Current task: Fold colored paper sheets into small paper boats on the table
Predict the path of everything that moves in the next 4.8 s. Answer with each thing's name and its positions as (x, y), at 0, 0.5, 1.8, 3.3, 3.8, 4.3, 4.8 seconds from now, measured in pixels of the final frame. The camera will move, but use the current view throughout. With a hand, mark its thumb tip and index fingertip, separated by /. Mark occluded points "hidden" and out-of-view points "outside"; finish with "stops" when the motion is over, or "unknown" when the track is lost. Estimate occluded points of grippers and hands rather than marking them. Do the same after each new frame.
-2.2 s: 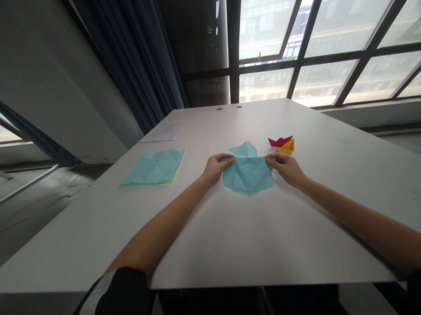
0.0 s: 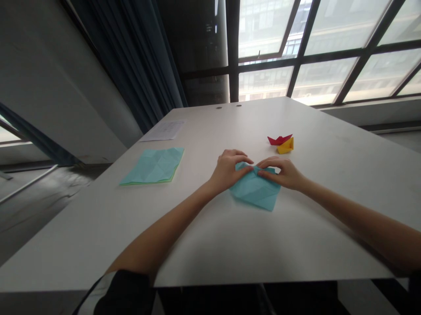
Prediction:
light blue paper sheet: (255, 186) (254, 174) (259, 184) (264, 189) (264, 182) (255, 176) (254, 188)
left hand: (251, 167)/(251, 163) (230, 162)/(229, 157) (249, 168)/(249, 169) (259, 180)/(258, 179) (257, 184)/(252, 185) (245, 167)/(243, 162) (245, 171)/(248, 170)
right hand: (260, 173)/(257, 172) (266, 164)/(265, 162) (263, 170)/(261, 168) (264, 172)/(262, 172) (265, 163)/(265, 164) (261, 167)/(255, 159) (257, 179)/(250, 164)

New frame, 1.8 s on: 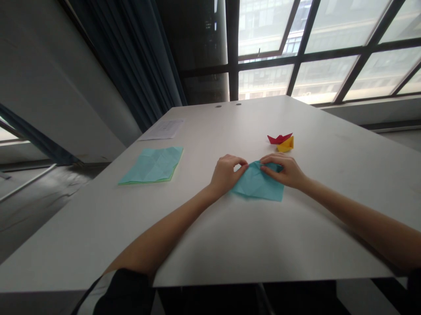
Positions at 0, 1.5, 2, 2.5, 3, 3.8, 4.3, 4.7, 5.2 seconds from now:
light blue paper sheet: (258, 182) (263, 187) (263, 180) (254, 174) (253, 186) (254, 174) (246, 174) (245, 175) (242, 175)
left hand: (248, 166)/(248, 167) (257, 178)/(257, 177) (256, 181)/(251, 183) (244, 165)/(242, 160) (243, 169)/(247, 169) (244, 182)/(249, 181) (250, 183)/(244, 175) (253, 186)/(242, 166) (249, 190)/(235, 163)
right hand: (262, 168)/(260, 166) (263, 170)/(261, 170) (264, 161)/(264, 162) (260, 165)/(254, 158) (256, 177)/(249, 163) (262, 164)/(258, 157) (253, 175)/(250, 176) (252, 179)/(248, 174) (257, 173)/(255, 170)

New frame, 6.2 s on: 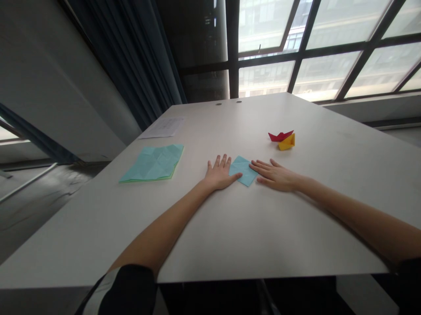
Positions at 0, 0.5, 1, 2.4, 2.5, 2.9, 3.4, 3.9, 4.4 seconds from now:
left hand: (242, 175)/(231, 158) (233, 169)/(231, 160) (233, 171)/(233, 162) (232, 170)/(234, 168) (231, 171)/(234, 170) (231, 172)/(235, 166) (227, 173)/(238, 174) (249, 179)/(242, 174) (251, 182)/(244, 164)
right hand: (257, 180)/(248, 166) (260, 168)/(255, 162) (260, 169)/(256, 163) (260, 169)/(259, 167) (260, 169)/(256, 162) (261, 170)/(256, 170) (264, 170)/(258, 171) (256, 175)/(252, 173) (254, 178)/(246, 171)

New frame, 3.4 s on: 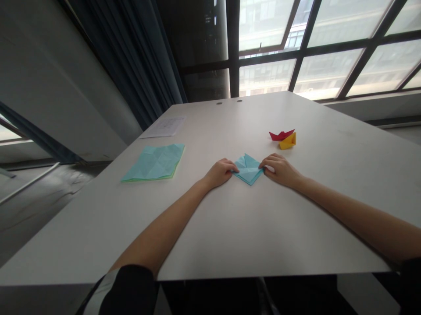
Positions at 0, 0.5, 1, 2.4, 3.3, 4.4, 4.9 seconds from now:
left hand: (229, 172)/(239, 173) (250, 177)/(243, 173) (252, 181)/(245, 163) (244, 173)/(232, 161) (232, 164)/(233, 163) (234, 172)/(242, 173) (236, 172)/(246, 167)
right hand: (265, 169)/(259, 170) (257, 174)/(254, 171) (256, 176)/(247, 170) (256, 182)/(248, 174) (257, 184)/(248, 177) (256, 183)/(246, 174) (256, 183)/(246, 179)

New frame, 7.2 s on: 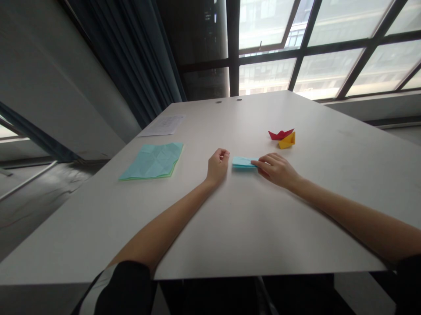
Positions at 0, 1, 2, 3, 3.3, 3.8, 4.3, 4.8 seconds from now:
light blue paper sheet: (245, 164) (246, 164) (245, 168) (244, 167) (244, 168) (244, 168) (246, 174) (245, 172)
left hand: (228, 153)/(230, 156) (234, 166)/(233, 160) (242, 172)/(243, 169) (232, 167)/(234, 163) (231, 168)/(235, 166) (231, 168)/(237, 162) (233, 172)/(241, 172) (236, 172)/(241, 170)
right hand: (258, 169)/(250, 165) (259, 166)/(257, 159) (253, 171)/(247, 166) (255, 171)/(251, 167) (254, 172)/(252, 167) (255, 172)/(252, 167) (255, 173)/(246, 169) (256, 179)/(249, 181)

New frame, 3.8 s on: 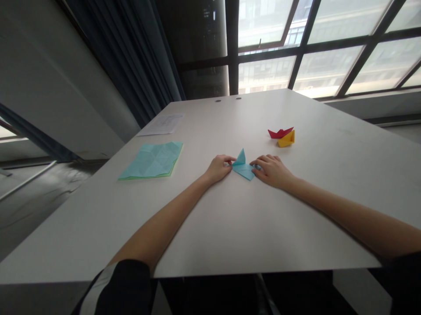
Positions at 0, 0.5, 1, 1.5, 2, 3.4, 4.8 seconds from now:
left hand: (230, 167)/(236, 161) (232, 170)/(240, 171) (235, 171)/(240, 169) (233, 169)/(228, 171) (236, 164)/(234, 167) (251, 162)/(246, 158) (249, 167)/(245, 161)
right hand: (254, 170)/(251, 166) (254, 171)/(245, 167) (255, 177)/(248, 179) (256, 177)/(248, 180) (253, 179)/(246, 179) (249, 169)/(248, 153) (251, 172)/(247, 159)

